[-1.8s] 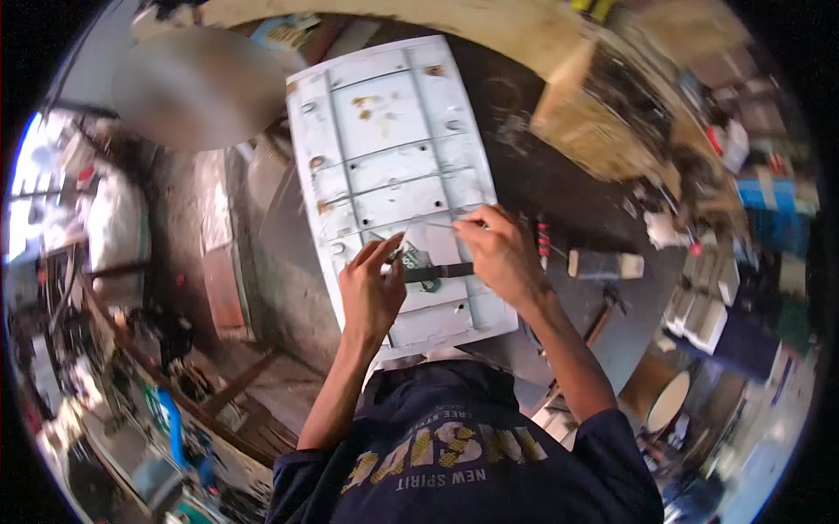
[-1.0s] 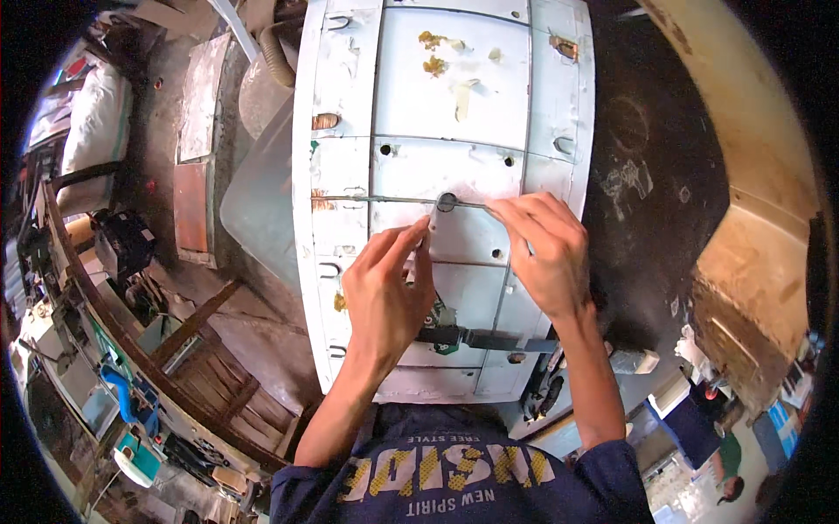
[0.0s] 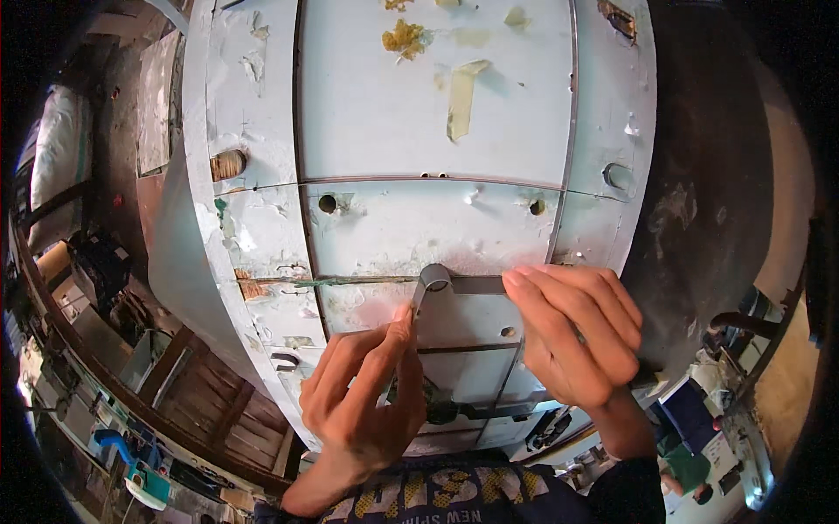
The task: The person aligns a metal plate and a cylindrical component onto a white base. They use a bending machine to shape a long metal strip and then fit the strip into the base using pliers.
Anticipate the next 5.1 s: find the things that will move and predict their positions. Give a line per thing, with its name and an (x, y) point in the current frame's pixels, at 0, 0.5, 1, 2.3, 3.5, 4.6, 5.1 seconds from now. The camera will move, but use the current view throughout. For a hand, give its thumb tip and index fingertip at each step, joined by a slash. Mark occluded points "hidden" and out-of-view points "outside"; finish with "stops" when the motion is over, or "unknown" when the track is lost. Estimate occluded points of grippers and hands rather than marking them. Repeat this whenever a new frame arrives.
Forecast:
bent metal strip with loop: (438, 279) (387, 269) (346, 412) (365, 513) outside outside outside
metal rod tool with cylindrical head: hidden hidden hidden hidden (641, 394) outside outside
left hand: (397, 345)/(404, 308) (338, 353)/(346, 326) (268, 455)/(266, 440) outside outside outside outside
right hand: (531, 288)/(519, 271) (564, 372)/(580, 356) (650, 469)/(645, 468) unknown

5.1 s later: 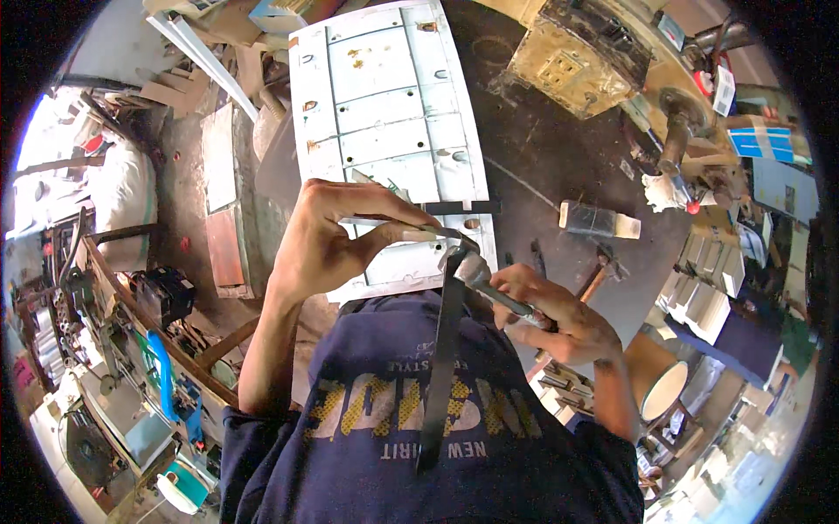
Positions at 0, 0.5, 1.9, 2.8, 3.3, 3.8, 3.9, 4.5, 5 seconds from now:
bent metal strip with loop: (459, 252) (466, 246) (372, 182) (349, 174) (344, 129) (388, 131) stops
left hand: (405, 236)/(428, 220) (408, 241)/(430, 222) (358, 203)/(355, 196) (345, 195)/(339, 192) (339, 169)/(341, 148) (379, 159)/(378, 138) (378, 156)/(380, 134) (376, 163)/(378, 136) (374, 166)/(378, 140)
right hand: (516, 336)/(499, 322) (504, 321)/(492, 293) (725, 234)/(732, 236) (776, 275)/(767, 251) (413, 140)/(416, 105) (429, 128)/(415, 118) stops

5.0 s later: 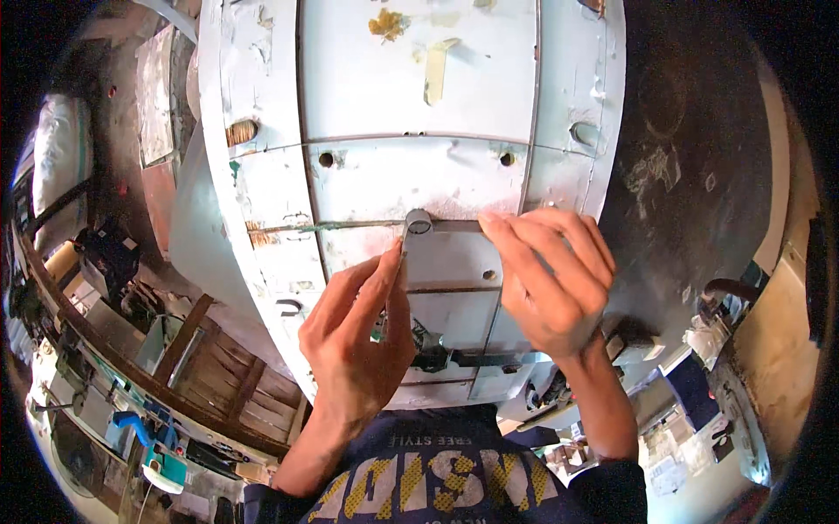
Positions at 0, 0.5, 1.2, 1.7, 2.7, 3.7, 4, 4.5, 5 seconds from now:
bent metal strip with loop: (421, 221) (418, 222) (419, 222) (419, 214) (425, 219) (410, 193) (394, 189) (417, 190) (428, 181)
left hand: (387, 280)/(403, 238) (382, 284)/(392, 240) (385, 285)/(396, 243) (391, 276)/(399, 234) (394, 274)/(400, 240) (388, 241)/(385, 218) (379, 231)/(373, 207) (396, 233)/(394, 209) (399, 230)/(400, 212)
right hand: (515, 246)/(499, 216) (504, 248)/(498, 216) (512, 244)/(501, 216) (521, 225)/(505, 205) (521, 230)/(509, 214) (633, 334)/(637, 323) (628, 352)/(633, 344) (614, 344)/(617, 333) (615, 333)/(616, 328)

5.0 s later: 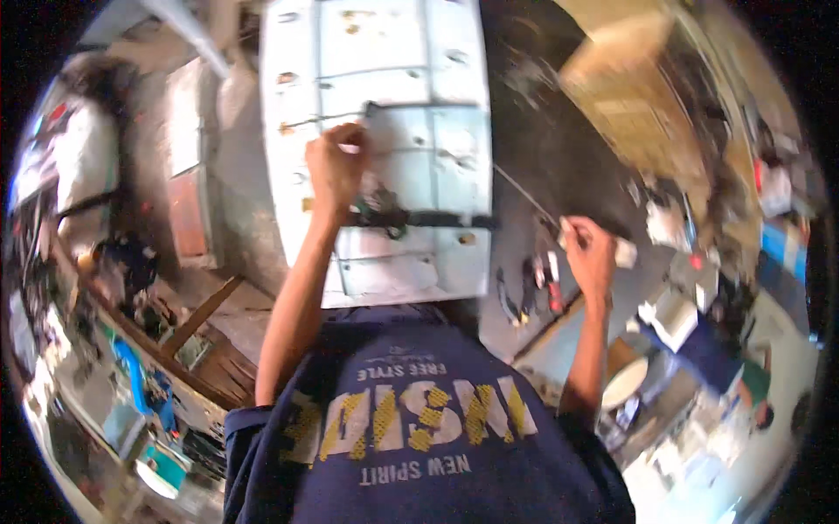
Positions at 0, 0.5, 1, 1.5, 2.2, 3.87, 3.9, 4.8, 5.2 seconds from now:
bent metal strip with loop: (374, 106) (351, 102) (347, 102) (344, 104) (375, 101) (342, 118) (347, 116) (371, 108) (368, 119)
dark block with pale ends: (608, 246) (608, 246) (608, 246) (608, 246) (622, 249) (614, 263) stops
left hand: (360, 137)/(360, 128) (338, 124)/(339, 114) (338, 123)/(334, 114) (335, 128)/(331, 120) (369, 121)/(352, 117) (197, 230)/(204, 221) (194, 224)/(200, 216) (354, 134)/(355, 116) (358, 143)/(360, 127)
right hand: (567, 226)/(569, 225) (432, 384)/(425, 386) (422, 369)/(415, 369) (527, 300)/(532, 279) (609, 259)/(632, 236) (276, 178)/(279, 179) (272, 176)/(278, 175) (459, 177)/(480, 155) (418, 127)/(424, 112)

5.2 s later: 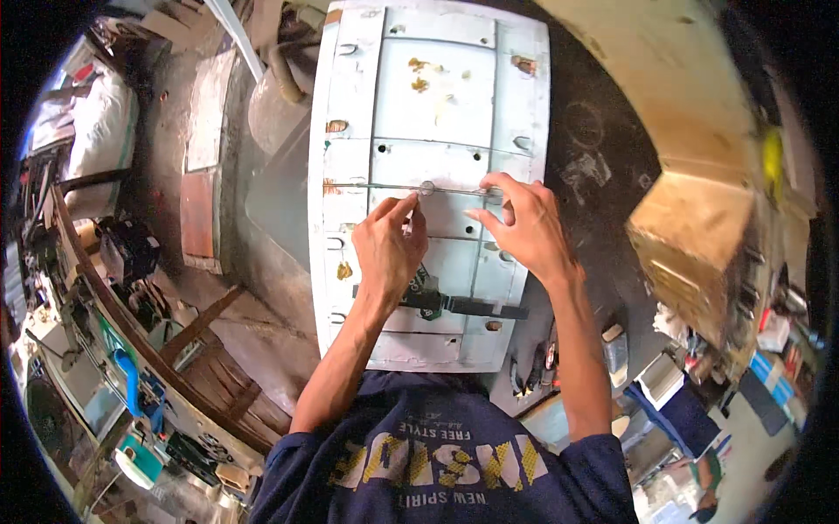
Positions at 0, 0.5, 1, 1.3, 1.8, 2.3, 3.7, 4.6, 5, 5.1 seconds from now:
bent metal strip with loop: (429, 189) (433, 197) (431, 198) (429, 197) (429, 199) (434, 192) hidden (439, 189) (363, 392) (313, 413)
left hand: (412, 211)/(418, 194) (415, 228)/(420, 200) (410, 230)/(417, 202) (407, 229)/(415, 199) (406, 229)/(416, 202) (414, 224)/(417, 199) (440, 217)/(438, 205) (422, 218)/(428, 199) (335, 421)/(296, 410) (299, 459)/(273, 418)
right hand: (479, 212)/(487, 196) (498, 216)/(487, 193) (502, 215)/(490, 196) (503, 216)/(489, 195) (504, 216)/(492, 198) (507, 199)/(508, 174) (376, 186)/(361, 171) (505, 233)/(502, 184) (456, 363)/(409, 372) (383, 384)/(327, 395)

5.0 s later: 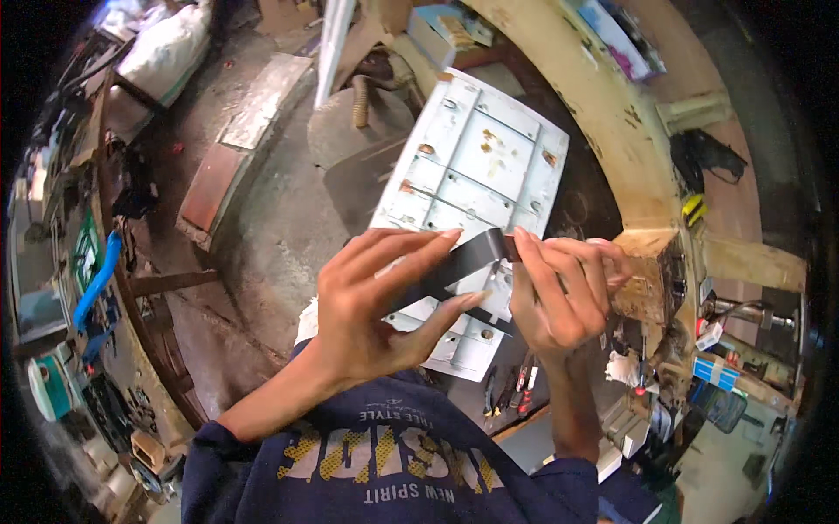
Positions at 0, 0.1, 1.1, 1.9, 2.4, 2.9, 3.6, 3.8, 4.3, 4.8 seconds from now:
bent metal strip with loop: (488, 246) (452, 246) (51, 377) (61, 364) (64, 362) (64, 361) (64, 361) (57, 381) (115, 384) (111, 389)
blue bending machine lever: (98, 280) (98, 280) (121, 291) (109, 295) (111, 299) (119, 294) (119, 294) (109, 307) (99, 307) (99, 307)
lever with red ball knob: hidden hidden (90, 375) (90, 375) (90, 375) (90, 375) (90, 375) (90, 375) (90, 375) (87, 394)
small dark metal die: hidden hidden (73, 269) (73, 269) (73, 269) (73, 269) (73, 269) (73, 269) (73, 269) (84, 284)
left hand: (451, 276)/(462, 231) (411, 303)/(415, 252) (67, 377)/(63, 377) (82, 372)/(75, 363) (85, 372)/(78, 360) (84, 371)/(79, 359) (86, 374)/(79, 360) (81, 381)/(71, 372) (129, 388)/(134, 392) (90, 390)/(98, 392)
right hand: (527, 255)/(521, 233) (499, 245)/(490, 222) (121, 277)/(140, 256) (94, 285)/(112, 272) (97, 290)/(113, 269) (109, 283)/(126, 265) (114, 284)/(130, 263) (99, 295)/(115, 276) (91, 265)/(101, 252) (83, 290)/(90, 286)

